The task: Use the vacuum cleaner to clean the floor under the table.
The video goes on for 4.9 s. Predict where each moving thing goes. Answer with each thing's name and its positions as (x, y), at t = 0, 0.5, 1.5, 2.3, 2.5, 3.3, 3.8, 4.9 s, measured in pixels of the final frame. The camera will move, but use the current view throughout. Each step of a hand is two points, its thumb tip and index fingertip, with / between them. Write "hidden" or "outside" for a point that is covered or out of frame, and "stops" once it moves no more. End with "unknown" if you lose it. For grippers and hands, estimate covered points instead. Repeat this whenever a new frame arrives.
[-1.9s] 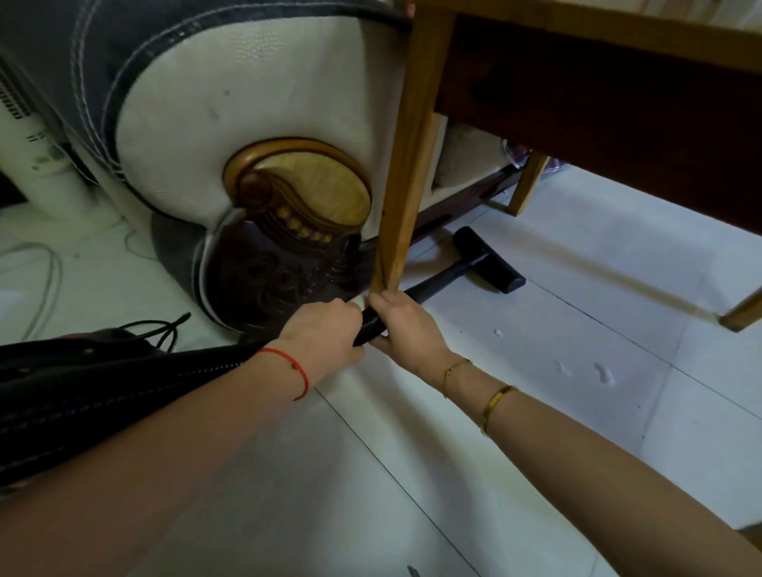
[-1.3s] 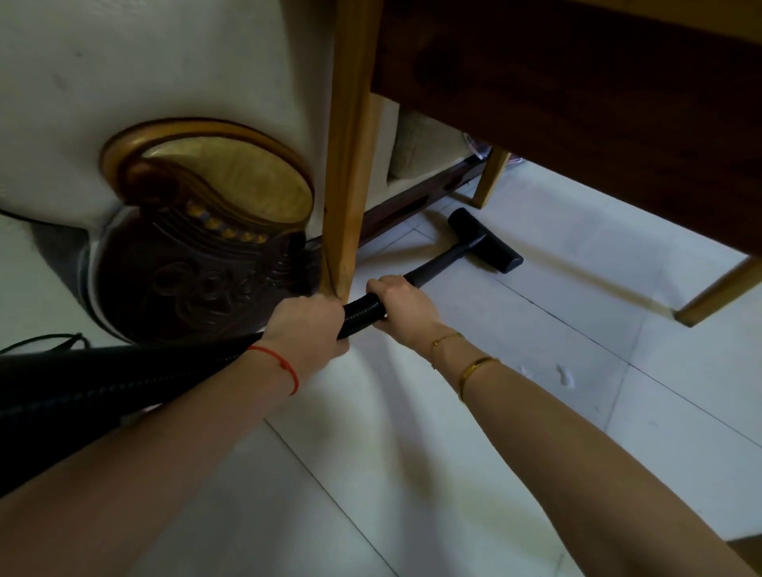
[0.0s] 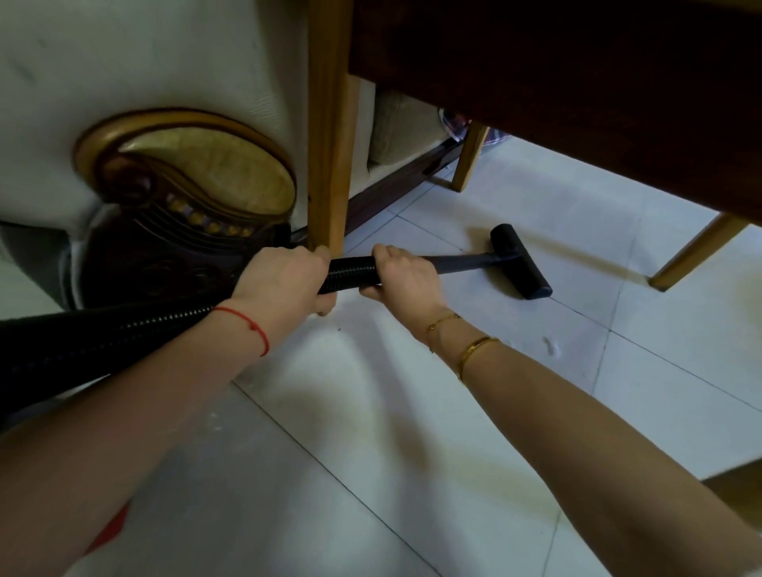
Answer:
red and black vacuum cleaner with hose and floor nozzle: (352, 272) (466, 277) (423, 302) (408, 290) (438, 277) (422, 295) (420, 290) (472, 291)
left hand: (333, 286)/(318, 260) (441, 279)/(436, 256) (407, 316)/(394, 296) (397, 304)/(379, 287) (428, 288)/(414, 273) (409, 308)/(392, 288) (407, 301)/(394, 275) (455, 300)/(443, 277)
right hand: (363, 279)/(377, 260) (466, 287)/(483, 268) (423, 316)/(427, 293) (404, 299)/(412, 285) (429, 291)/(439, 273) (418, 304)/(432, 292) (419, 296)/(439, 286) (465, 299)/(480, 286)

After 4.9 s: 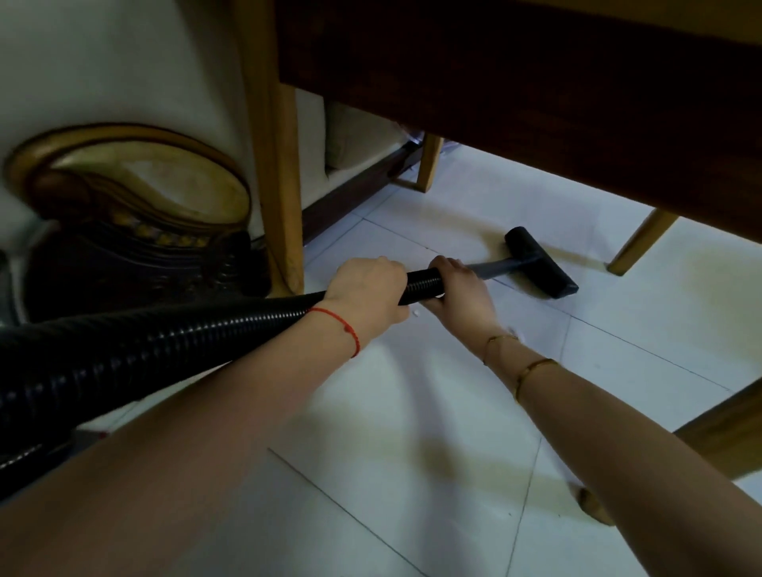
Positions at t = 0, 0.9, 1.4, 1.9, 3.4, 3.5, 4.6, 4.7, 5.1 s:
red and black vacuum cleaner with hose and floor nozzle: (423, 284) (231, 337) (343, 278) (340, 270) (396, 283) (406, 280) (369, 296) (396, 297) (479, 308)
left hand: (404, 294)/(392, 272) (211, 360)/(181, 338) (333, 292)/(315, 283) (329, 281)/(312, 270) (383, 292)/(371, 276) (392, 289)/(381, 272) (355, 300)/(341, 278) (379, 301)/(367, 279) (457, 311)/(450, 290)
right hand: (420, 293)/(433, 280) (232, 343)/(242, 323) (345, 293)/(345, 272) (342, 281)/(341, 262) (391, 293)/(402, 267) (402, 290)/(412, 266) (371, 305)/(391, 291) (396, 308)/(418, 294) (475, 316)/(494, 305)

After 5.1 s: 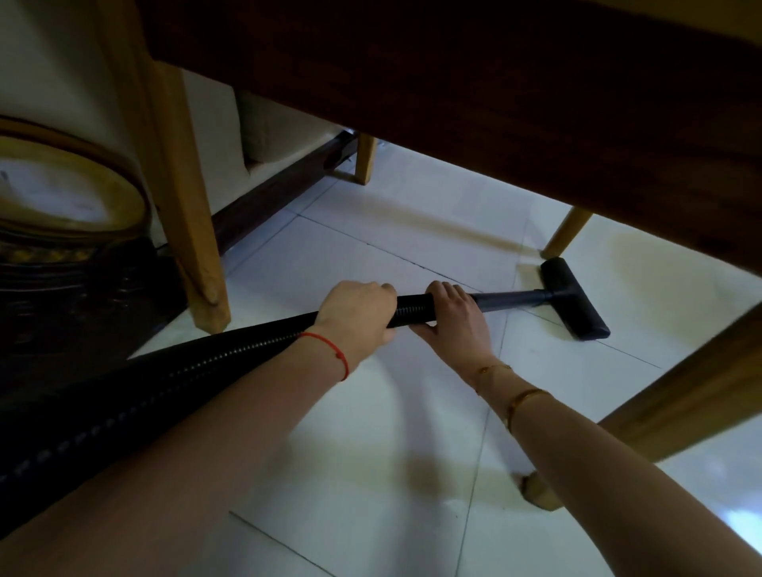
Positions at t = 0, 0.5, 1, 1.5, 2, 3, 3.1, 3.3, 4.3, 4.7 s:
red and black vacuum cleaner with hose and floor nozzle: (413, 309) (350, 310) (250, 323) (364, 300) (416, 272) (201, 345) (203, 344) (246, 327) (342, 286) (303, 316)
left hand: (388, 315)/(380, 293) (328, 315)/(315, 295) (226, 341)/(207, 314) (344, 313)/(333, 297) (396, 285)/(385, 276) (175, 368)/(151, 340) (180, 364)/(157, 339) (227, 342)/(207, 324) (332, 298)/(314, 284) (288, 330)/(268, 308)
right hand: (410, 317)/(429, 304) (355, 318)/(366, 303) (264, 332)/(275, 314) (361, 309)/(372, 284) (414, 287)/(416, 266) (208, 360)/(206, 318) (206, 355)/(213, 323) (247, 334)/(259, 311) (339, 286)/(351, 276) (297, 313)/(325, 305)

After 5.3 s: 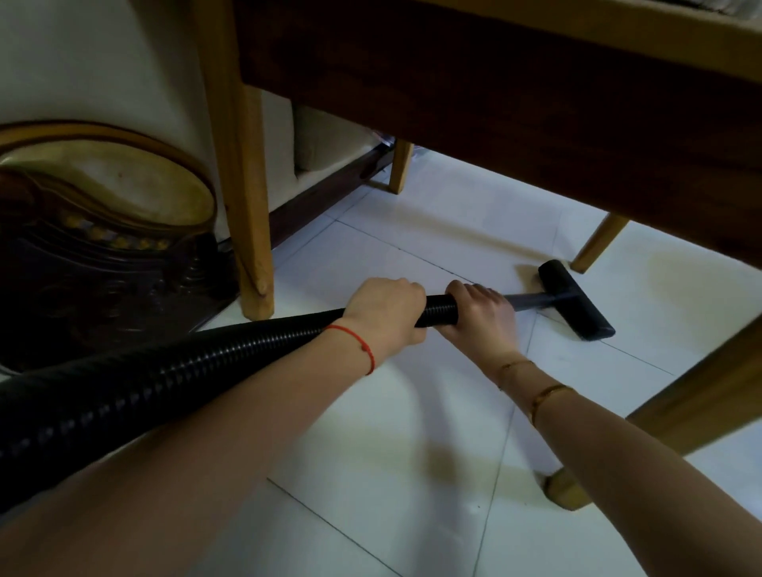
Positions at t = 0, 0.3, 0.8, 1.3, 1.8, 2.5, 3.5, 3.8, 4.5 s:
red and black vacuum cleaner with hose and floor nozzle: (439, 309) (467, 312) (382, 314) (272, 332) (363, 310) (426, 268) (241, 349) (237, 356) (343, 302)
left hand: (422, 312)/(412, 292) (459, 318)/(441, 296) (368, 322)/(353, 301) (259, 347)/(237, 319) (352, 321)/(335, 304) (417, 276)/(404, 268) (227, 365)/(203, 348) (220, 369)/(195, 353) (330, 308)/(316, 299)
right hand: (433, 308)/(456, 307) (459, 318)/(482, 309) (376, 317)/(402, 308) (262, 333)/(297, 317) (355, 312)/(375, 301) (419, 279)/(425, 263) (238, 356)/(252, 335) (241, 355)/(252, 340) (340, 309)/(351, 295)

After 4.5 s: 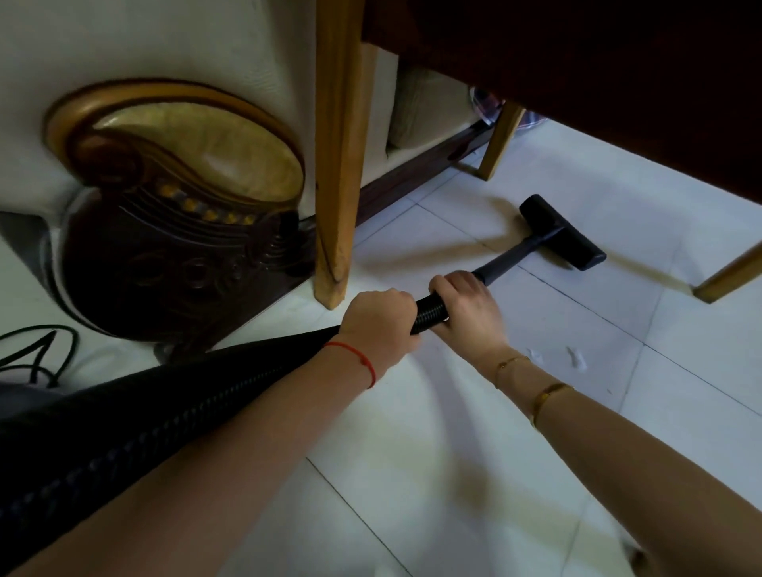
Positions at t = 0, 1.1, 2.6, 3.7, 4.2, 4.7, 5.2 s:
red and black vacuum cleaner with hose and floor nozzle: (430, 310) outside hidden hidden hidden hidden hidden
right hand: (423, 315)/(437, 301) outside/(157, 512) unknown

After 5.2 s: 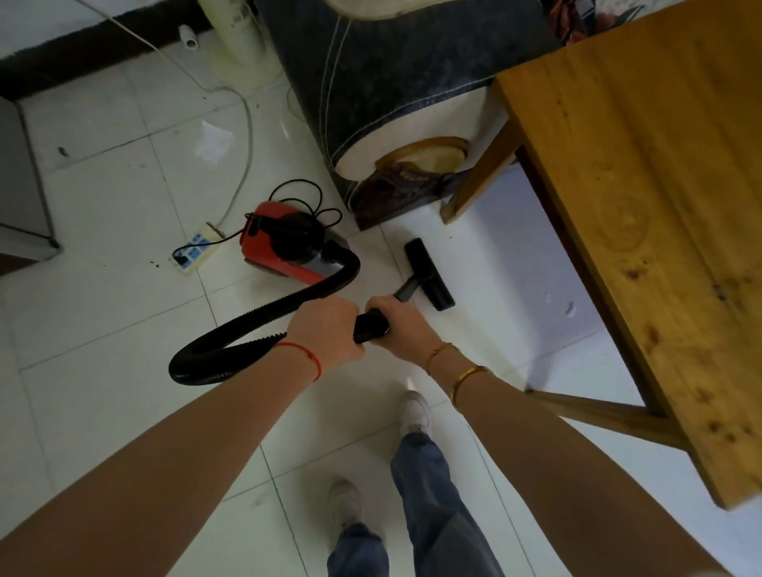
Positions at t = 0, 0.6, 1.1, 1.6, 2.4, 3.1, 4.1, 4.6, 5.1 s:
red and black vacuum cleaner with hose and floor nozzle: (370, 325) (370, 441) (489, 437) (501, 457) outside outside outside outside outside
left hand: (358, 336)/(348, 329) (354, 458)/(347, 450) (476, 448)/(473, 442) (489, 474)/(485, 473) outside outside outside outside outside
right hand: (366, 336)/(369, 320) (367, 443)/(373, 427) (476, 440)/(482, 424) (489, 460)/(493, 445) outside outside outside outside outside

